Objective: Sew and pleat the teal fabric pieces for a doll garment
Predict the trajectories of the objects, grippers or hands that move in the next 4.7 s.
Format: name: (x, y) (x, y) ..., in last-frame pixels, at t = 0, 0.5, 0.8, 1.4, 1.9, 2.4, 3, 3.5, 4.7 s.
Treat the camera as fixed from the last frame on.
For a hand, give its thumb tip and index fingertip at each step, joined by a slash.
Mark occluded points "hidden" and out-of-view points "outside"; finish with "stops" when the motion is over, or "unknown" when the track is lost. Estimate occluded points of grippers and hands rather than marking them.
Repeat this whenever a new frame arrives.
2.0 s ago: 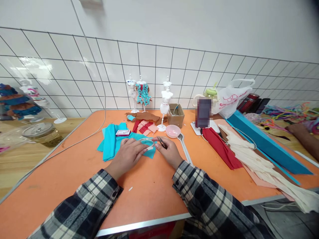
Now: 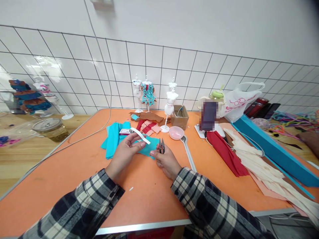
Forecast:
white strip of double-sided tape: (141, 135) (140, 136) (141, 137) (142, 138) (142, 137) (141, 137) (144, 140) (144, 141) (143, 137)
small black thread snips: (162, 147) (151, 152) (151, 152) (151, 151) (151, 151) (151, 151) (163, 146) (163, 146) (151, 152)
left hand: (147, 143)/(144, 134) (146, 144)/(142, 134) (147, 145)/(143, 135) (149, 147)/(144, 137) (148, 146)/(143, 136) (148, 147)/(144, 136) (150, 148)/(145, 132) stops
right hand: (151, 151)/(157, 148) (151, 150)/(150, 162) (153, 150)/(151, 161) (151, 150)/(152, 160) (151, 149)/(150, 159) (151, 149)/(152, 159) (153, 148)/(153, 150) (156, 146)/(156, 150) (151, 151)/(153, 161)

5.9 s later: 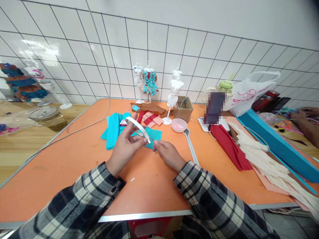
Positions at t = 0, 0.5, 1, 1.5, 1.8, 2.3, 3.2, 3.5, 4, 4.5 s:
white strip of double-sided tape: (141, 127) (145, 130) (145, 132) (145, 132) (145, 133) (139, 129) (140, 129) (141, 129) (142, 131) (147, 136)
small black thread snips: (155, 143) (164, 141) (164, 142) (162, 142) (161, 143) (154, 145) (152, 144) (153, 144) (165, 140) (163, 142)
left hand: (149, 139)/(136, 114) (155, 144)/(145, 119) (152, 142)/(143, 119) (153, 144)/(143, 121) (153, 144)/(143, 122) (150, 140)/(136, 118) (151, 142)/(138, 118) (152, 144)/(139, 118) (152, 142)/(138, 117) (154, 145)/(145, 121)
right hand: (155, 141)/(154, 151) (155, 144)/(155, 147) (154, 144)/(155, 147) (154, 144)/(155, 146) (153, 144)/(155, 142) (155, 142)/(155, 153) (152, 143)/(156, 152) (152, 143)/(158, 153) (156, 140)/(156, 139) (155, 143)/(157, 145)

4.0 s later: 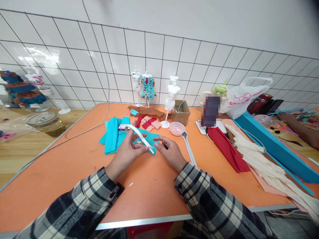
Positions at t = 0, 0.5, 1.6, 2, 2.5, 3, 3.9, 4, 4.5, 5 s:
white strip of double-sided tape: (141, 135) (145, 140) (142, 135) (142, 136) (141, 135) (142, 135) (142, 136) (144, 138) stops
small black thread snips: (163, 143) (162, 145) (151, 150) (151, 149) (152, 148) (152, 148) (162, 144) (161, 146) (159, 147) (159, 148)
left hand: (151, 146)/(137, 121) (152, 149)/(143, 125) (151, 147)/(141, 124) (153, 148)/(141, 123) (153, 147)/(140, 122) (153, 148)/(142, 123) (153, 148)/(137, 120) (155, 152)/(141, 121) (151, 143)/(141, 123) (152, 148)/(144, 126)
right hand: (155, 144)/(154, 143) (154, 147)/(155, 149) (152, 148)/(152, 156) (152, 147)/(152, 156) (151, 148)/(152, 155) (151, 147)/(153, 156) (154, 146)/(154, 147) (153, 148)/(151, 148) (153, 149)/(154, 152) (152, 149)/(152, 152)

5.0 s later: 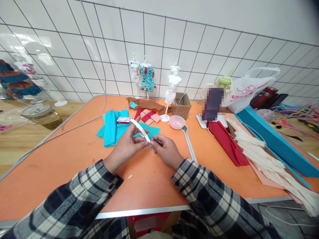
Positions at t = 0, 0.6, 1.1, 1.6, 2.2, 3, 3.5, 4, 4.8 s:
small black thread snips: (158, 141) (152, 139) (151, 142) (151, 143) (152, 143) (161, 140) (159, 139) (151, 143) (150, 144)
left hand: (151, 141)/(142, 119) (147, 138)/(136, 117) (148, 138)/(136, 117) (150, 142)/(140, 118) (151, 142)/(139, 117) (149, 141)/(135, 114) (151, 143)/(139, 116) stops
right hand: (151, 142)/(151, 145) (154, 138)/(152, 143) (154, 139)/(154, 150) (151, 141)/(153, 151) (151, 140)/(154, 152) (153, 143)/(152, 144) (152, 143)/(153, 137) (153, 141)/(153, 152) (150, 142)/(151, 151)

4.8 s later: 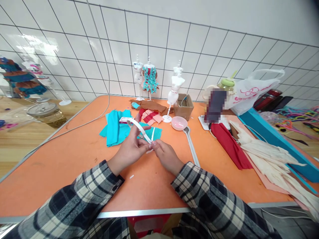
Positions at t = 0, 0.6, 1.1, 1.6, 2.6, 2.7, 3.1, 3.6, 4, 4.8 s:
small black thread snips: (152, 144) (152, 145) (153, 145) (153, 145) (162, 143) (162, 142) (162, 141) (160, 143) (165, 138) (153, 144)
left hand: (154, 144)/(142, 115) (154, 145)/(140, 115) (154, 145)/(140, 113) (156, 145)/(139, 113) (157, 152)/(145, 116) (154, 144)/(145, 116) (151, 137)/(142, 117) (153, 144)/(143, 116) (151, 140)/(139, 115) (149, 140)/(138, 114)
right hand: (153, 142)/(153, 151) (153, 142)/(152, 152) (153, 143)/(152, 152) (153, 143)/(151, 152) (154, 147)/(156, 150) (154, 146)/(157, 150) (154, 145)/(156, 148) (153, 145)/(154, 145) (159, 137)/(156, 138) (155, 144)/(156, 152)

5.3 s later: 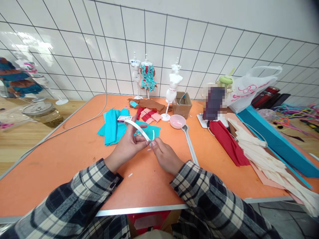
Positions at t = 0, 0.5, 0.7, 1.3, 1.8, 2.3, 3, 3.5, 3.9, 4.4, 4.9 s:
white strip of double-sided tape: (141, 130) (141, 131) (141, 131) (142, 129) (141, 130) (144, 131) (147, 133) (147, 134) (144, 134) (145, 134) (142, 130)
small black thread snips: (151, 143) (151, 143) (151, 143) (155, 139) (164, 137) (161, 140) (156, 140) (156, 140) (158, 145) (160, 142) (155, 140)
left hand: (152, 142)/(140, 113) (153, 142)/(139, 114) (153, 143)/(139, 113) (151, 142)/(139, 114) (149, 139)/(137, 112) (150, 139)/(148, 121) (151, 137)/(144, 116) (152, 142)/(141, 114) (151, 143)/(144, 118) (151, 141)/(143, 118) (146, 135)/(134, 114)
right hand: (152, 143)/(154, 150) (151, 144)/(154, 149) (151, 144)/(154, 149) (154, 140)/(156, 142) (156, 138)/(153, 137) (152, 145)/(153, 147) (151, 144)/(153, 148) (149, 144)/(153, 147) (151, 146)/(152, 148) (152, 141)/(154, 139) (157, 138)/(156, 148)

